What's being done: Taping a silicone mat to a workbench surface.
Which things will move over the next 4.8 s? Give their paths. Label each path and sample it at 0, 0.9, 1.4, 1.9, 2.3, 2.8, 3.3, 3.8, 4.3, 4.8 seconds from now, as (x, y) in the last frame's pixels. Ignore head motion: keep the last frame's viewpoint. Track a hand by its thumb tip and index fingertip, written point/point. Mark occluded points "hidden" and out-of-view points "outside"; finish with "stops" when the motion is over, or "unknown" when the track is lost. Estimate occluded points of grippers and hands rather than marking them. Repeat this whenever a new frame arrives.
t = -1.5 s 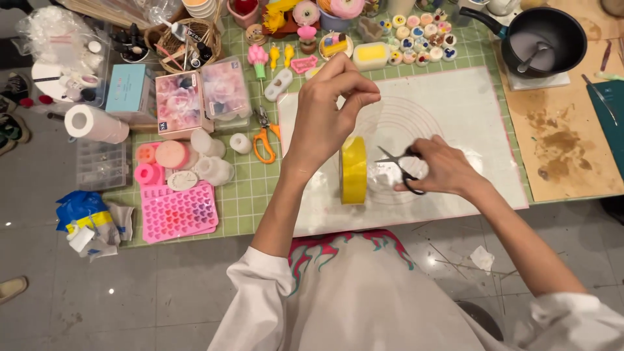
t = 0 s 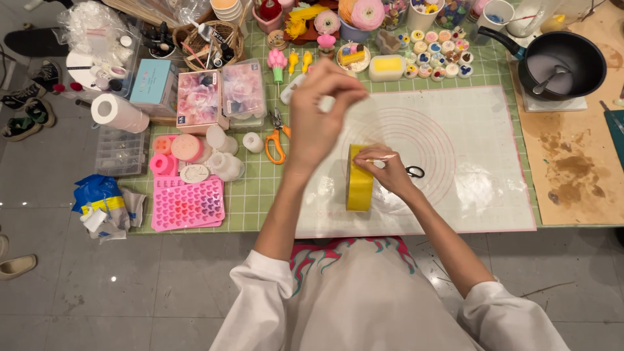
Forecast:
yellowish roll of packing tape: (359, 179) (359, 179) (359, 179) (359, 179) (359, 179) (322, 174) (261, 208) (264, 222) stops
strip of clear tape: (363, 125) (376, 155) (397, 202) (412, 113) (414, 144) (397, 209) (427, 209) (415, 223) (418, 223) (368, 202)
left hand: (362, 91)/(360, 90) (339, 137)/(338, 135) (294, 119)/(300, 124) (325, 147)/(358, 131) (336, 151)/(315, 130) (302, 173)/(306, 168) (280, 211)/(263, 214) (296, 236)/(277, 223) (297, 232)/(277, 220) (296, 228)/(275, 221)
right hand: (358, 167)/(356, 157) (382, 161)/(342, 181) (394, 213)/(377, 223) (431, 119)/(426, 96) (391, 184)/(395, 141) (373, 234)/(388, 201) (432, 212)/(436, 199) (392, 249)/(405, 218) (398, 250)/(403, 221) (361, 216)/(362, 196)

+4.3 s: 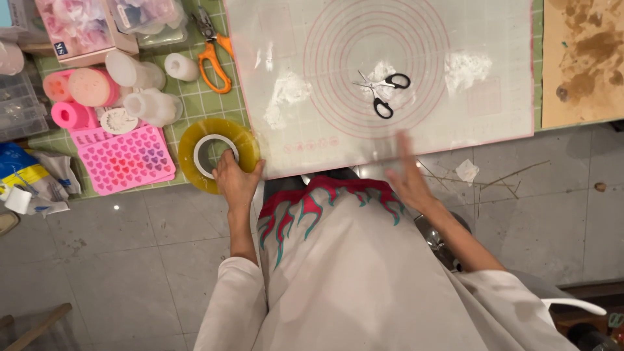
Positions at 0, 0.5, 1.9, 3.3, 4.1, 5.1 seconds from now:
yellowish roll of packing tape: (218, 155) (217, 157) (233, 166) stops
orange-handled shears: (214, 53) (214, 53) (209, 49) (256, 82) (256, 79) (264, 78)
strip of clear tape: (404, 143) (344, 122) (304, 70) (349, 24) (317, 23) (339, 20)
left hand: (263, 163)/(235, 153) (260, 159)/(233, 154) (236, 85)/(212, 82) (227, 97)/(227, 95) (225, 96)/(225, 96) (234, 94)/(233, 95)
right hand: (379, 176)/(387, 141) (336, 144)/(337, 112) (280, 108)/(292, 64) (341, 29)/(349, 10) (285, 47)/(310, 14) (301, 42)/(335, 8)

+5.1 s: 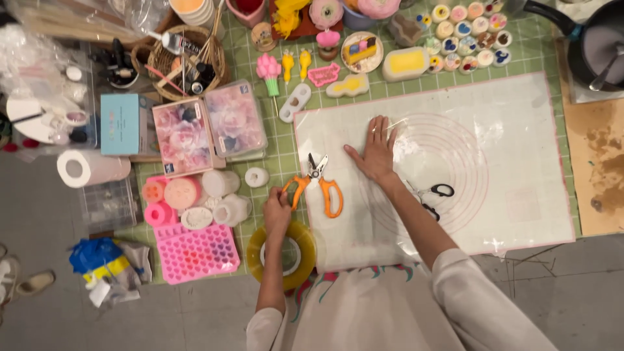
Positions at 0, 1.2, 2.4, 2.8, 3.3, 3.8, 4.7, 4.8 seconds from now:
strip of clear tape: (380, 130) (375, 123) (437, 105) (415, 129) (410, 132) (357, 127) (354, 131) (365, 119)
translucent three-hole silicone mold: (294, 102) (294, 102) (294, 102) (294, 102) (294, 102) (294, 102) (301, 89) (299, 91)
left hand: (284, 190)/(282, 189) (287, 186)/(283, 185) (288, 187)/(282, 187) (287, 186)/(283, 185) (286, 186)/(283, 185) (289, 184)/(284, 179) (297, 99)/(296, 83) (295, 112)/(293, 99)
right hand: (345, 147)/(376, 119) (350, 154)/(368, 117) (409, 132)/(437, 95) (384, 160)/(404, 124) (390, 173)/(400, 132) (340, 164)/(344, 129) (339, 162)/(345, 130) (343, 147)/(355, 117)

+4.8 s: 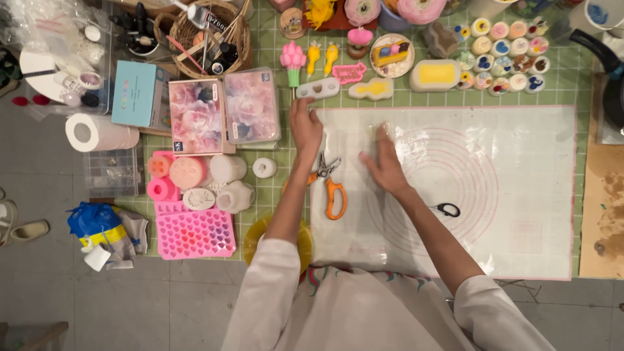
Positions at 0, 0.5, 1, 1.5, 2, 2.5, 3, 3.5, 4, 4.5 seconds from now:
strip of clear tape: (384, 134) (347, 125) (432, 126) (493, 121) (501, 121) (488, 116) (493, 129) (470, 118) stops
left hand: (312, 114)/(312, 101) (314, 119)/(310, 120) (315, 117)/(310, 118) (313, 113)/(307, 115) (308, 112)/(302, 111) (308, 137)/(304, 131) (303, 141)/(301, 136) (293, 159)/(291, 152) stops
right hand: (357, 159)/(373, 129) (328, 142)/(338, 116) (401, 143)/(419, 116) (471, 117)/(504, 105) (470, 127)/(497, 106) (446, 122)/(484, 103) (463, 139)/(492, 113) (464, 122)/(474, 107) (454, 129)/(461, 113) (450, 124)/(460, 110)

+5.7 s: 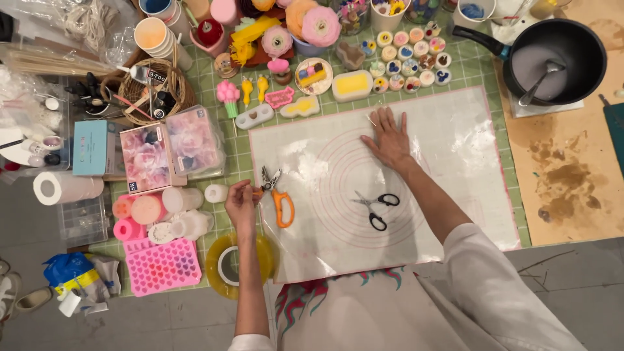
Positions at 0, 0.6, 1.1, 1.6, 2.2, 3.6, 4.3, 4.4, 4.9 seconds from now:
strip of clear tape: (382, 120) (374, 120) (399, 109) (382, 164) (416, 189) (462, 185) (484, 186) (486, 183) (569, 196)
left hand: (247, 185)/(248, 181) (268, 172)/(269, 169) (262, 175)/(264, 172) (367, 165)/(374, 155) (412, 186)/(409, 181) (464, 177)/(459, 177) (512, 192)/(515, 188) (512, 183)/(510, 181) (457, 186)/(461, 175)
right hand: (361, 135)/(375, 110) (361, 135)/(365, 116) (389, 116)/(397, 98) (395, 171)/(391, 145) (426, 190)/(415, 180) (470, 190)/(462, 179) (486, 188)/(478, 179) (490, 187)/(475, 181) (564, 192)/(581, 186)

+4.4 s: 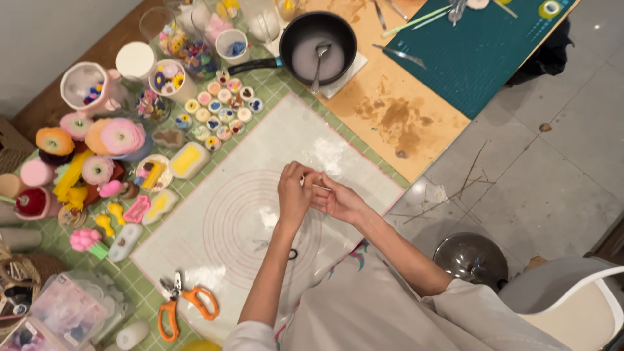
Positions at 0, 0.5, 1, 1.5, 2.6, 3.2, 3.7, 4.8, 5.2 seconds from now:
yellowish roll of packing tape: (200, 346) (200, 346) (200, 346) (200, 346) (200, 346) outside outside outside (263, 326)
strip of clear tape: (310, 182) (388, 134) hidden hidden hidden hidden hidden hidden hidden
left hand: (315, 174)/(313, 174) (297, 199)/(294, 189) (211, 278)/(223, 277) outside outside outside (188, 345)/(191, 350) outside (158, 262)/(150, 258)
right hand: (323, 178)/(312, 182) (384, 134)/(387, 123) (371, 127)/(370, 123) (262, 197)/(253, 189) outside outside/(207, 349) outside/(213, 348) (221, 349)/(229, 349) (255, 321)/(257, 314)

